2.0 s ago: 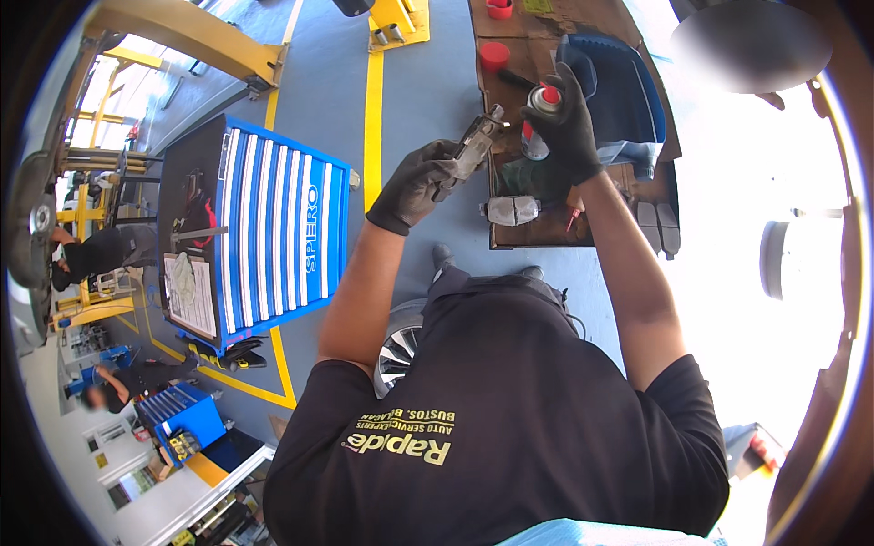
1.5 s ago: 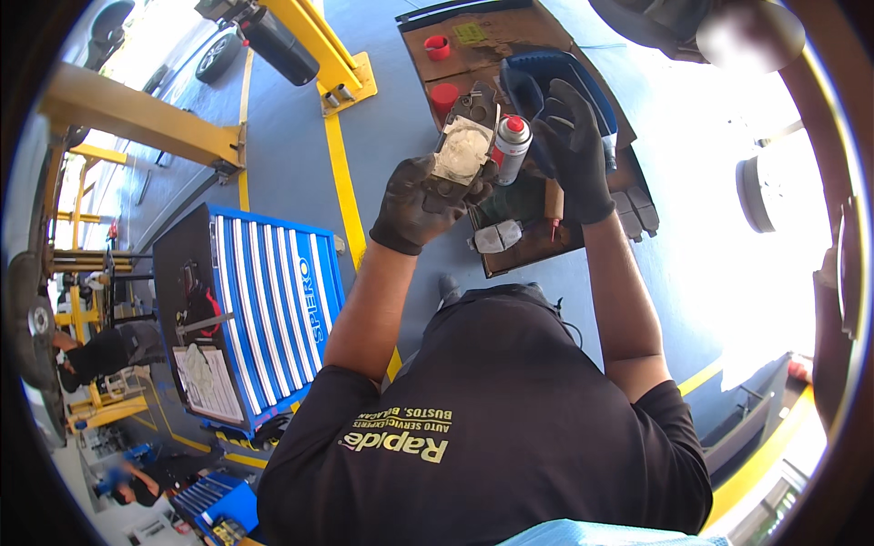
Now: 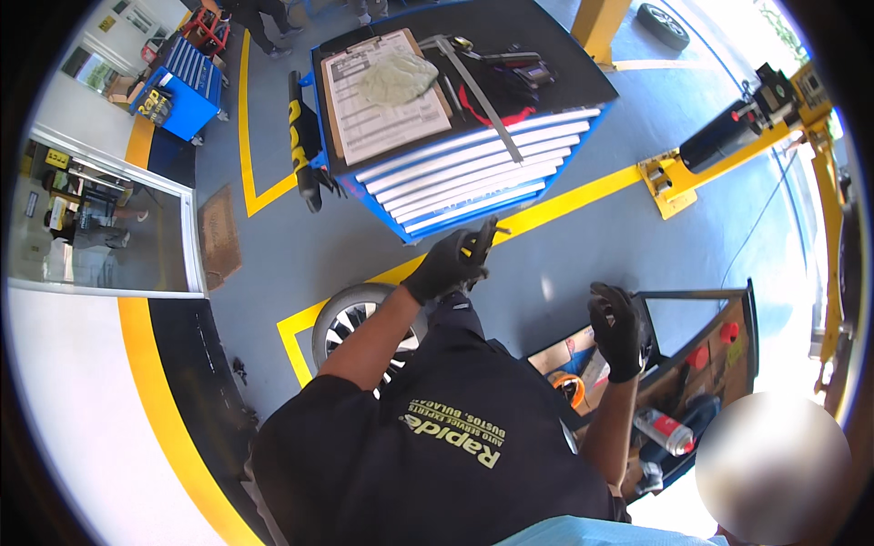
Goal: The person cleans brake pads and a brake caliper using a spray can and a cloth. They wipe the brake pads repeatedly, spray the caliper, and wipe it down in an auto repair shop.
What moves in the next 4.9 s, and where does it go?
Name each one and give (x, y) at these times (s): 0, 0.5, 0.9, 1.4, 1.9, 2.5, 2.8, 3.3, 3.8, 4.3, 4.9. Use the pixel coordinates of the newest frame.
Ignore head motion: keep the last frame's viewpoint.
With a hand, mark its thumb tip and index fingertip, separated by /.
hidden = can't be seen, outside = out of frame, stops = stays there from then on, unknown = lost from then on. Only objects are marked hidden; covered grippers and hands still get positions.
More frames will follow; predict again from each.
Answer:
brake pad with metal shim: (482, 247) (425, 210) (490, 187) (686, 313) (731, 366) (756, 379) (751, 360) (740, 327) (710, 364) (743, 434) (666, 455)
white and dark green cloth: (396, 79) (393, 78) (595, 167) (660, 334) (684, 409) (700, 428) (726, 405) (689, 367) (729, 410) (707, 446) (614, 481)
left hand: (490, 279)/(487, 243) (430, 235)/(428, 210) (490, 198)/(493, 193) (659, 334)/(676, 328) (684, 399)/(698, 370) (720, 409)/(737, 385) (720, 389)/(736, 380) (720, 357)/(730, 337) (736, 324)/(732, 357) (743, 416)/(736, 433) (699, 441)/(673, 459)
right hand: (595, 303)/(597, 286) (409, 72)/(404, 59) (608, 157)/(594, 137) (641, 346)/(671, 333) (669, 406)/(692, 404) (699, 414)/(725, 412) (709, 401)/(731, 390) (675, 360)/(702, 356) (721, 373)/(748, 358) (697, 443)/(714, 444) (611, 484)/(618, 483)

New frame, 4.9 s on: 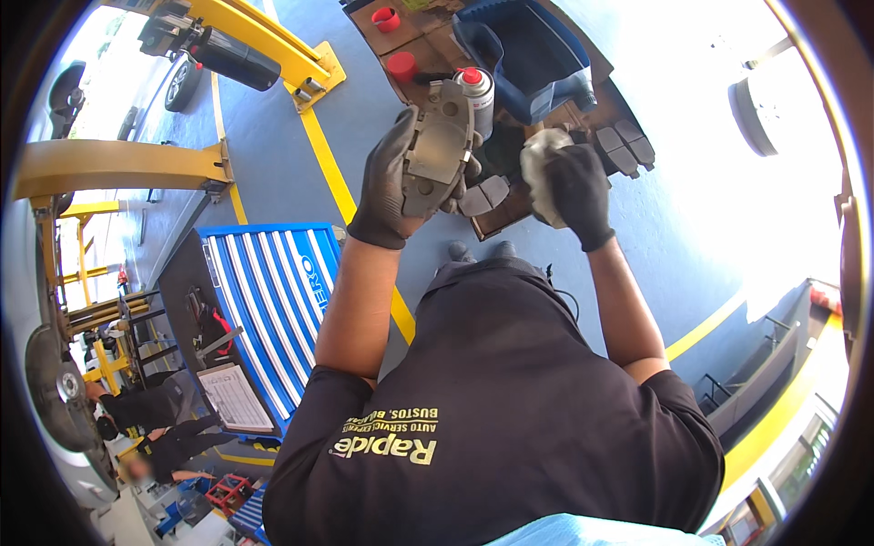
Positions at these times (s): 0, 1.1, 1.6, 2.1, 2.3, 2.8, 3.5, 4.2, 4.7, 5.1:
brake pad with metal shim: (437, 150) (647, 96) (697, 19) hidden hidden hidden outside hidden hidden hidden
white and dark green cloth: (544, 172) (535, 188) stops
left hand: (396, 110)/(455, 122) (618, 63)/(606, 21) (502, 63)/(532, 85) (481, 109)/(509, 119) (473, 114)/(499, 124) (479, 112)/(501, 119) (497, 105)/(515, 111) unknown
right hand: (554, 170)/(552, 159) (634, 105)/(662, 56) (740, 54)/outside unknown

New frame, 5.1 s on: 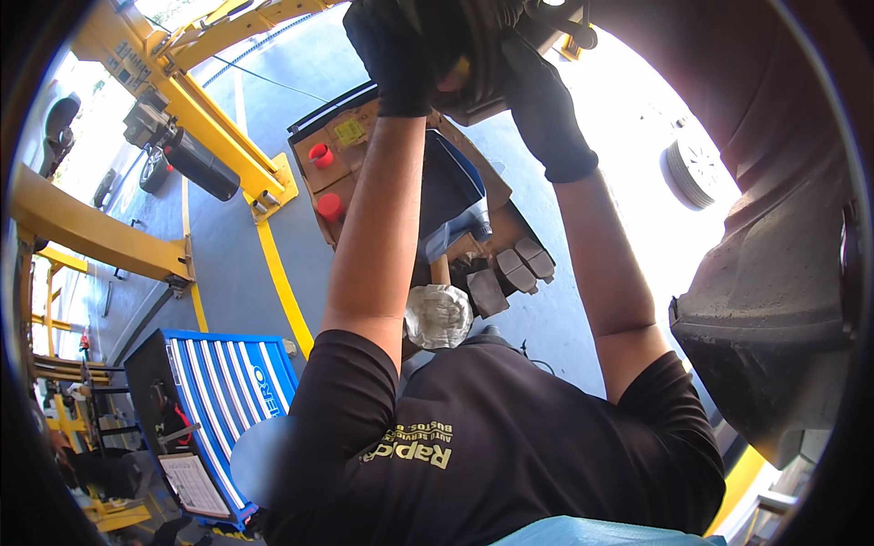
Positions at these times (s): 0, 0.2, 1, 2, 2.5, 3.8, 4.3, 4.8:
gray brake pad: (388, 332) (388, 332) (388, 332) (384, 317) (417, 250) (408, 65) hidden hidden
left hand: (414, 6)/outside (391, 8)/outside (345, 336)/(325, 319) (364, 320)/(357, 305) (352, 269)/(333, 238) (447, 129)/(404, 56) (479, 112)/(456, 54) (467, 103)/(441, 58)
right hand: (501, 80)/(499, 34) (513, 63)/(503, 23) (562, 120)/(556, 94) (377, 340)/(363, 299) (471, 249)/(393, 239) (507, 148)/(512, 107) (467, 76)/(479, 43) (454, 60)/(466, 30)

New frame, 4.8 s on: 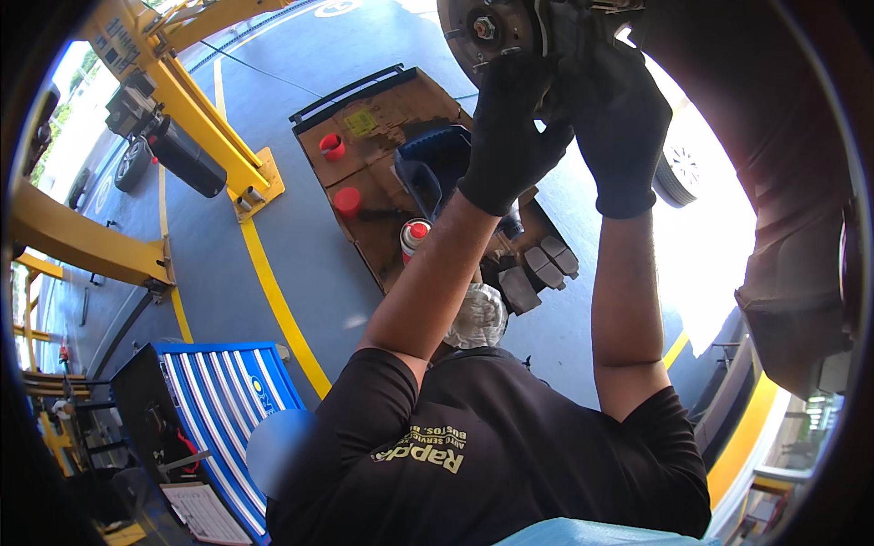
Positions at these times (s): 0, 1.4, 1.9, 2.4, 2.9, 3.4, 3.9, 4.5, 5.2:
left hand: (567, 111)/(558, 65) (575, 76)/(572, 50) (564, 93)/(566, 52) (553, 90)/(563, 53) (558, 95)/(558, 42) (566, 98)/(573, 47) (358, 232)/(348, 205) (376, 433)/(379, 438) (340, 363)/(339, 370)
right hand: (566, 70)/(584, 45) (624, 146)/(629, 128) (558, 77)/(583, 40) (537, 60)/(557, 17) (594, 70)/(596, 41) (588, 69)/(585, 42) (566, 80)/(589, 43) (580, 71)/(601, 46) (548, 76)/(577, 58)

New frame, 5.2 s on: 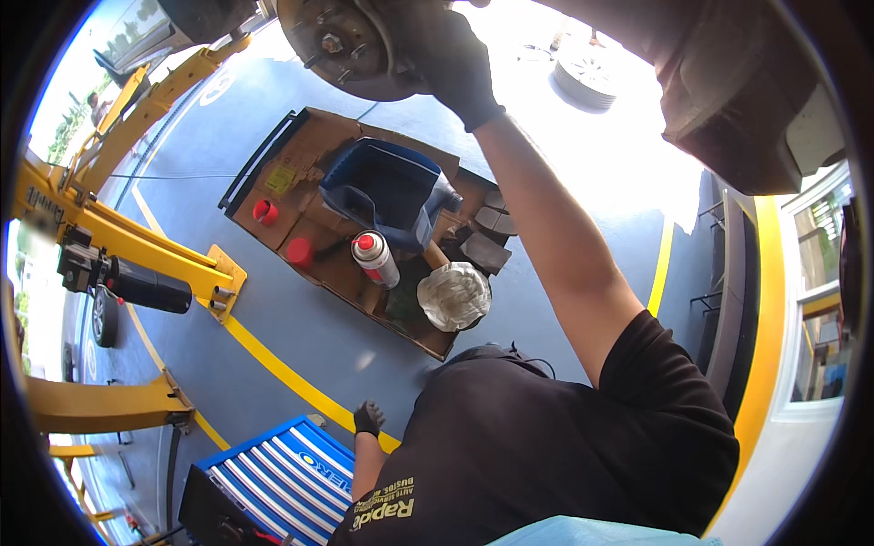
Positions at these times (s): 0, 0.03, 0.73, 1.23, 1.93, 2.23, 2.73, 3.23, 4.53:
metal brake caliper: hidden hidden outside outside hidden hidden hidden (454, 19) (401, 20)
left hand: (368, 397)/(369, 404) (373, 399)/(375, 404) (327, 147)/(305, 130) outside outside (464, 15)/outside (460, 57)/(471, 5) (479, 42)/outside (423, 71)/(375, 34)
right hand: (410, 50)/(427, 21) (405, 50)/(429, 18) outside outside outside (469, 11)/outside (451, 28)/(430, 15) (482, 29)/(457, 16) (440, 58)/(427, 52)

